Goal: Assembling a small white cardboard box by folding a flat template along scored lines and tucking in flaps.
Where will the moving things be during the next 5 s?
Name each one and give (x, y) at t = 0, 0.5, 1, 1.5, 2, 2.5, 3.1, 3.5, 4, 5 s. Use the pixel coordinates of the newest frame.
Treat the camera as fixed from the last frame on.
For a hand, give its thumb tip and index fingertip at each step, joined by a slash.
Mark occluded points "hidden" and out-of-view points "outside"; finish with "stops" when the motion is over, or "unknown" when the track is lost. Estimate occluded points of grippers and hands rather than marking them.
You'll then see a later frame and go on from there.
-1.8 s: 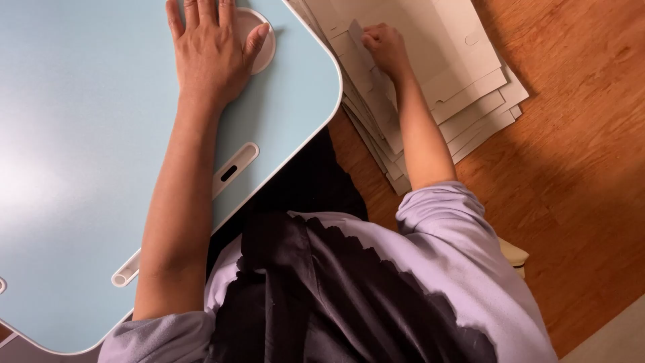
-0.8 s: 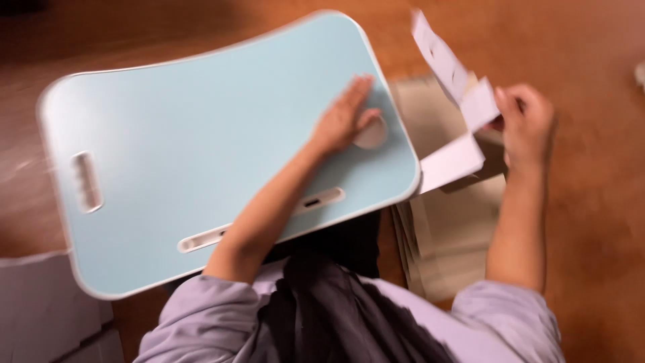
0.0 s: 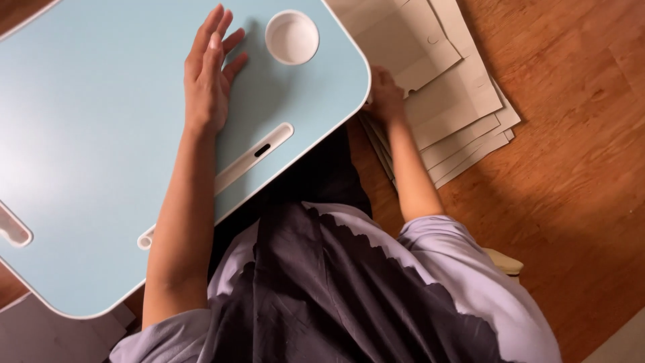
white and tan cardboard box template: (398, 35) outside outside (93, 129) (128, 104) (132, 123) (127, 119) (138, 113) (141, 110) (161, 145)
left hand: (215, 36)/(220, 10) (218, 37)/(227, 13) (135, 36)/(149, 6) (147, 200)/(64, 164) (207, 239)/(161, 202) (165, 233)/(156, 225) (243, 214)/(201, 180) (214, 224)/(153, 195) (222, 213)/(168, 181) (125, 240)/(76, 227)
right hand: (359, 105)/(367, 66) outside (202, 90)/(223, 93) (190, 189)/(146, 154) (272, 177)/(233, 153) (252, 158)/(242, 158) (201, 218)/(177, 182) (242, 195)/(228, 137) (225, 218)/(196, 162) (281, 92)/(276, 85)

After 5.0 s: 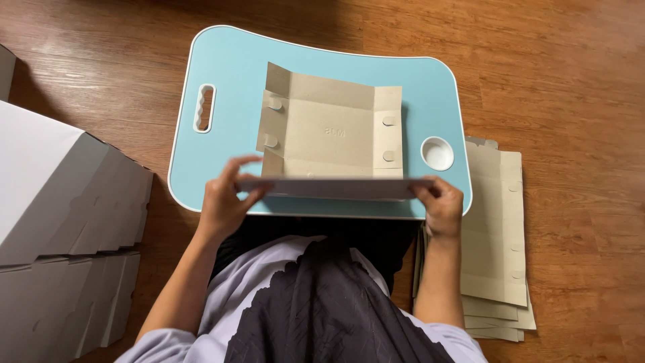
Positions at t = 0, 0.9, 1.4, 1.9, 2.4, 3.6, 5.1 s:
white and tan cardboard box template: (331, 156) (327, 132) (324, 138) (322, 133) (320, 134) (320, 145) (329, 134)
left hand: (268, 189)/(260, 159) (262, 149)/(235, 111) (257, 172)/(257, 135) (328, 178)/(328, 151) (328, 180)/(326, 150) (222, 112)/(218, 91) (330, 156)/(327, 123)
right hand: (414, 184)/(415, 178) (396, 126)/(402, 115) (387, 136)/(397, 124) (327, 163)/(335, 136) (346, 159)/(353, 129) (336, 135)/(335, 123) (327, 138)/(329, 131)

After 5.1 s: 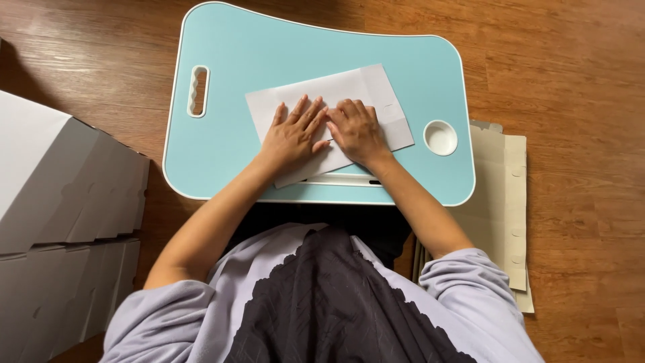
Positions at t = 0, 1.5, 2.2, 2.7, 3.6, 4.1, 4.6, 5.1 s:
white and tan cardboard box template: (330, 121) (327, 111) (330, 126) (328, 124) (329, 98) (331, 99) (326, 98) (326, 95)
left hand: (331, 143)/(327, 109) (275, 87)/(264, 56) (266, 175)/(267, 139) (294, 172)/(297, 169) (291, 182)/(302, 176) (290, 182)/(298, 165) (276, 183)/(261, 152) (310, 199)/(310, 183)
right hand: (327, 125)/(330, 118) (387, 80)/(393, 58) (406, 189)/(391, 180) (368, 161)/(359, 153) (330, 43)/(337, 23) (387, 88)/(394, 57) (389, 190)/(416, 170) (339, 208)/(344, 184)

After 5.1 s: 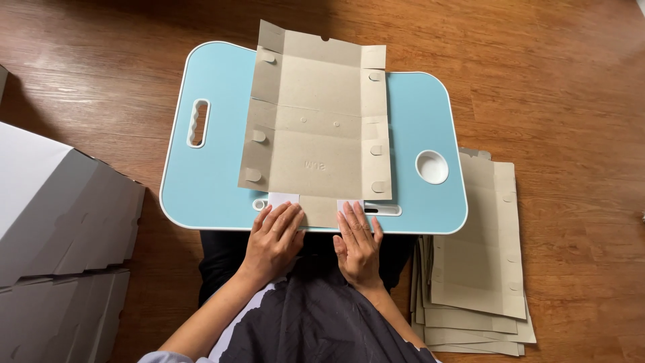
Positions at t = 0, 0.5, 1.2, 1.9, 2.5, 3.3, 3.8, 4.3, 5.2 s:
white and tan cardboard box template: (319, 128) (323, 128) (320, 129) (316, 131) (320, 138) (324, 143) stops
left hand: (304, 228)/(304, 212) (283, 209)/(264, 173) (303, 205)/(304, 182) (302, 186)/(301, 159) (297, 180)/(303, 171) (282, 107)/(257, 73) (299, 114)/(306, 95) (318, 123)/(301, 85) (318, 114)/(307, 118)
right hand: (333, 237)/(338, 213) (349, 212)/(397, 187) (350, 201)/(343, 186) (320, 197)/(335, 163) (344, 168)/(355, 146) (356, 116)/(354, 108) (350, 118)/(357, 100) (347, 117)/(390, 94) (346, 117)/(344, 115)

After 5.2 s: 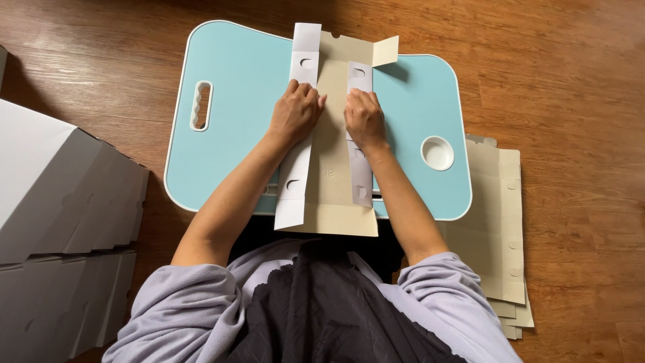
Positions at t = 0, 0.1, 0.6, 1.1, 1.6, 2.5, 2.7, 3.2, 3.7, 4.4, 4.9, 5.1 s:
white and tan cardboard box template: (332, 131) (331, 131) (333, 130) (333, 129) (332, 128) (335, 122) (338, 123) (342, 125) (338, 126) (326, 115) stops
left hand: (323, 97)/(311, 102) (319, 91)/(310, 97) (310, 91)/(316, 78) (329, 91)/(314, 61) (289, 62)/(271, 36) (289, 214)/(297, 196) (290, 208)/(296, 193) (299, 189)/(295, 186) (272, 176)/(278, 161) (347, 202)/(351, 186) stops
right hand: (351, 101)/(350, 99) (357, 94)/(353, 90) (361, 81)/(403, 48) (337, 75)/(352, 56) (411, 142)/(408, 112) (352, 223)/(359, 200) (360, 215)/(364, 195) (374, 185)/(377, 188) (378, 184)/(378, 174) (360, 180)/(356, 167) (358, 189)/(366, 170) (357, 189)/(365, 170)

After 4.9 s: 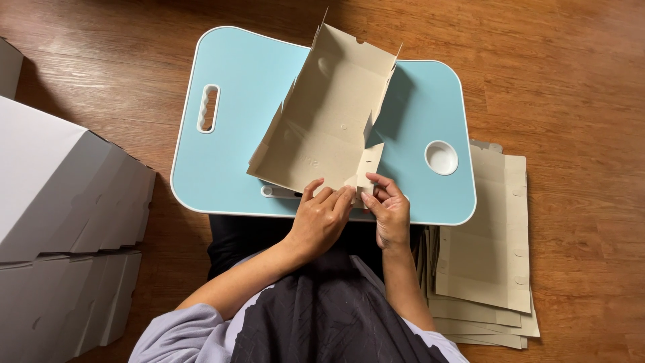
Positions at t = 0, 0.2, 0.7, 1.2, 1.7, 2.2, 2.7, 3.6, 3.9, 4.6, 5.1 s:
white and tan cardboard box template: (329, 119) (328, 119) (328, 119) (329, 118) (329, 119) (330, 118) (331, 118) (333, 115) (335, 119) (341, 121) (344, 121)
left hand: (348, 203)/(352, 190) (347, 203)/(351, 189) (347, 205)/(352, 190) (345, 203)/(354, 191) (351, 201)/(356, 187) (349, 201)/(355, 192) (354, 198)/(358, 189) (357, 199)/(368, 184) (308, 164)/(322, 147) (288, 171)/(293, 158) (304, 178)/(301, 159)
right hand: (361, 194)/(370, 174) (360, 194)/(369, 175) (362, 194)/(371, 176) (359, 193)/(379, 166) (357, 193)/(375, 167) (360, 191)/(379, 171) (368, 188)/(380, 178) (367, 189)/(363, 188) (379, 190)/(379, 180) (293, 214)/(290, 189) (320, 195)/(320, 173)

